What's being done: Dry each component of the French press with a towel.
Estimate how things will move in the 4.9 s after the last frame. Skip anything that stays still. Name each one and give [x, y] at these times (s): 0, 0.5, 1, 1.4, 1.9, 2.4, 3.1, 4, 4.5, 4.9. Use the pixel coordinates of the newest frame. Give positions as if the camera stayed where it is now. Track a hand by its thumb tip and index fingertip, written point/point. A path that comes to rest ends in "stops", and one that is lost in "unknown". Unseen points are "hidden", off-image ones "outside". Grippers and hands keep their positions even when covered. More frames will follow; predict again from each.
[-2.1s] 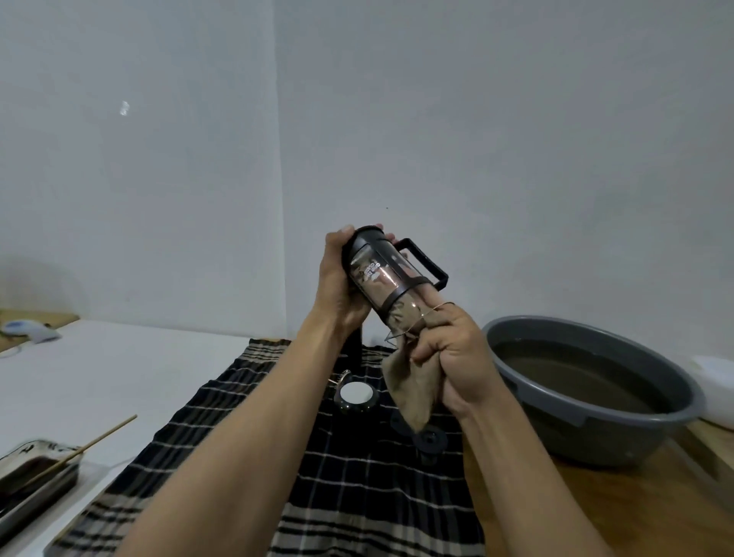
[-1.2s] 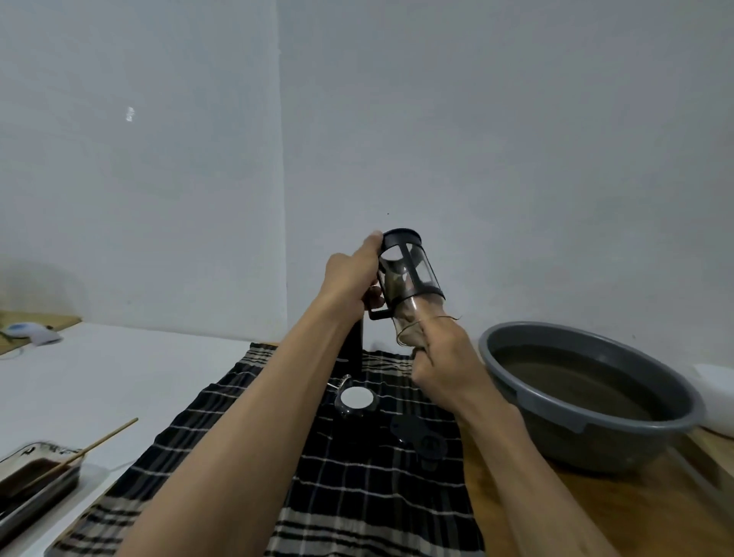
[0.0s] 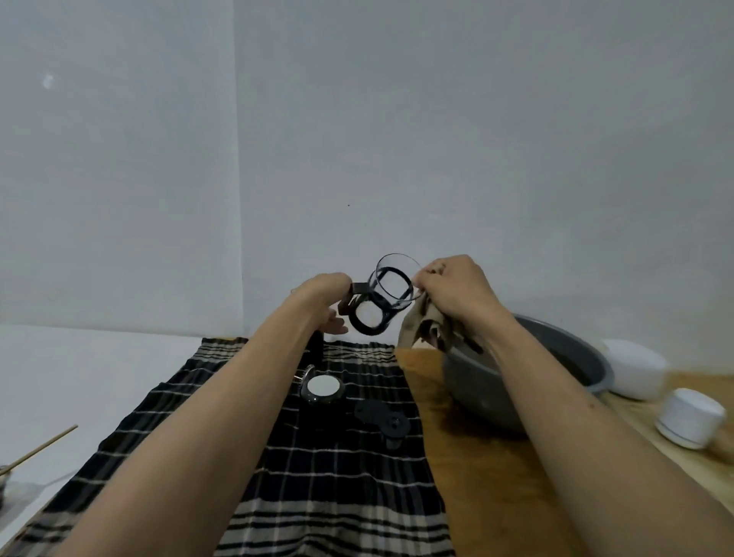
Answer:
glass French press carafe with black frame: [382, 296] [376, 320] [372, 332] [369, 345] stops
beige towel: [430, 324] [415, 320] [410, 339] [417, 316] [320, 306] [318, 367] [348, 255] [360, 279] [357, 312] [353, 288]
French press plunger with black lid: [300, 377] [300, 377] [300, 377] [300, 377] [282, 339] [284, 325] [299, 287] [312, 277] [319, 272] [314, 285]
left hand: [347, 297]/[348, 301] [368, 299]/[361, 314] [361, 321]/[351, 330] [291, 334]/[264, 339] [278, 316]/[264, 340] [277, 294]/[286, 316] [282, 250]/[274, 261] [289, 235]/[277, 258] [306, 236]/[290, 252] [275, 262]/[289, 285]
right hand: [422, 281]/[422, 296] [399, 298]/[407, 303] [385, 311]/[402, 318] [400, 295]/[407, 296] [316, 267]/[313, 288] [299, 328]/[296, 327] [351, 198]/[332, 245] [384, 254]/[380, 261] [356, 277]/[366, 298] [350, 269]/[369, 273]

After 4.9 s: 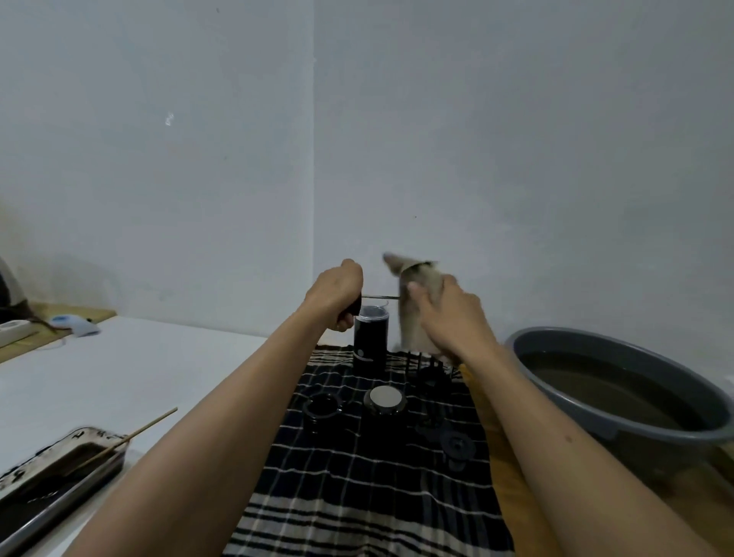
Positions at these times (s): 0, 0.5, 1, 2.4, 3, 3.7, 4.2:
beige towel: [417, 301] [449, 279] [396, 238] [407, 329] [447, 290] [518, 277] [523, 289]
French press plunger with black lid: [378, 297] [381, 294] [378, 281] [409, 293] [395, 294] [448, 285] [449, 315]
left hand: [343, 274]/[355, 296] [344, 283]/[354, 301] [360, 289]/[372, 292] [373, 283]/[375, 294] [395, 278]/[379, 249] [434, 276]/[448, 250] [439, 305]/[454, 276]
right hand: [415, 283]/[435, 286] [468, 247]/[450, 265] [392, 265]/[389, 249] [393, 291]/[380, 299] [462, 266]/[437, 271] [537, 256]/[517, 257] [540, 267]/[520, 269]

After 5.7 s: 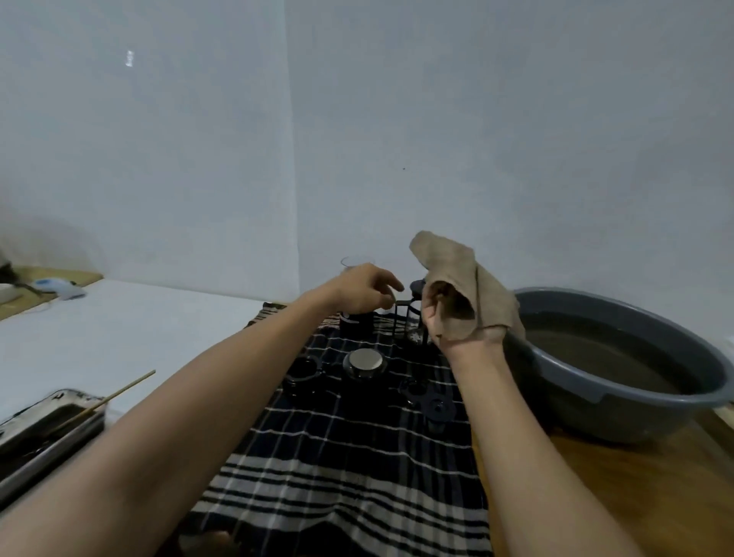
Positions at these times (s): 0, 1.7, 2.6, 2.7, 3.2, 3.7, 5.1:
beige towel: [468, 287] [343, 316] [277, 364] [283, 360] [297, 331] [319, 313] [284, 335]
small black cup: [303, 377] [274, 309] [258, 317] [259, 316] [280, 303] [288, 291] [258, 278]
left hand: [388, 303]/[399, 292] [279, 322]/[283, 306] [259, 315]/[259, 320] [260, 312]/[262, 317] [274, 276]/[289, 309] [263, 281]/[289, 288] [246, 267]/[265, 275]
right hand: [485, 285]/[456, 270] [350, 290]/[341, 290] [255, 336]/[291, 354] [259, 328]/[292, 351] [289, 288]/[293, 329] [332, 263]/[314, 291] [300, 308]/[294, 336]

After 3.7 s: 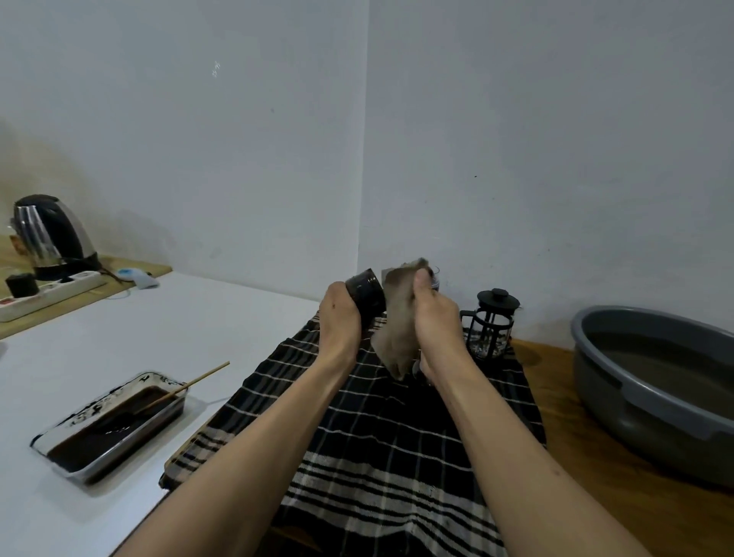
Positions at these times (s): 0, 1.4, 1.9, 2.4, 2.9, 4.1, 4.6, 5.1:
beige towel: [399, 318] [366, 337] [364, 313] [374, 344] [397, 353] [384, 399] [444, 344] [511, 282]
small black cup: [365, 294] [337, 280] [337, 296] [362, 287] [378, 285] [382, 274] [366, 364] hidden
left hand: [343, 284]/[366, 292] [327, 268]/[346, 277] [331, 280]/[352, 279] [354, 268]/[374, 288] [362, 259]/[382, 277] [407, 263]/[370, 251] [385, 377]/[366, 340] [409, 346]/[394, 322]
right hand: [416, 269]/[393, 296] [385, 312]/[374, 340] [352, 311]/[349, 277] [378, 275]/[350, 282] [399, 271]/[395, 286] [395, 316]/[375, 317] unknown

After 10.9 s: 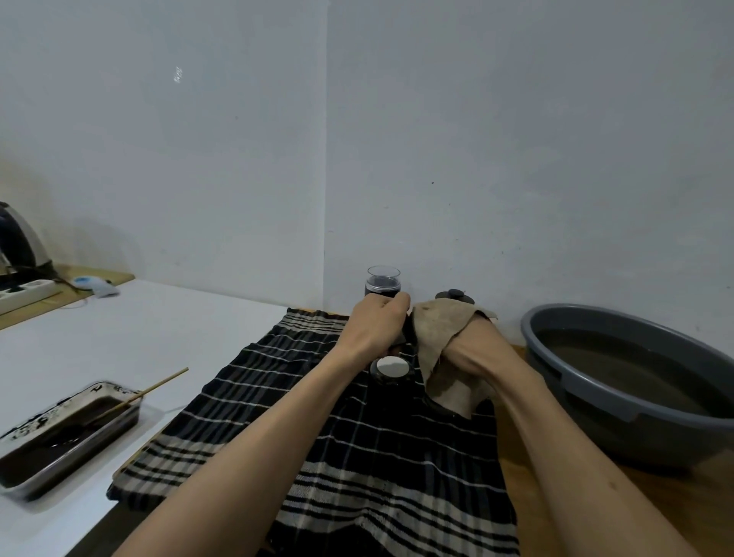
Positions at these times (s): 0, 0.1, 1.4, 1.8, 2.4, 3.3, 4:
beige towel: hidden [452, 343] [433, 310] [428, 312] [455, 357] [537, 325] [424, 331]
round black lid: [407, 325] [406, 326] [324, 319] [329, 347] [336, 355] [322, 367] [322, 367]
round black lid: hidden hidden [438, 404] [438, 404] [448, 402] [460, 399] [395, 325]
left hand: [403, 299]/[393, 321] [403, 300]/[400, 323] [339, 299]/[335, 317] [335, 360]/[336, 343] [348, 362]/[343, 344] [463, 409]/[457, 381] [395, 284]/[420, 297]

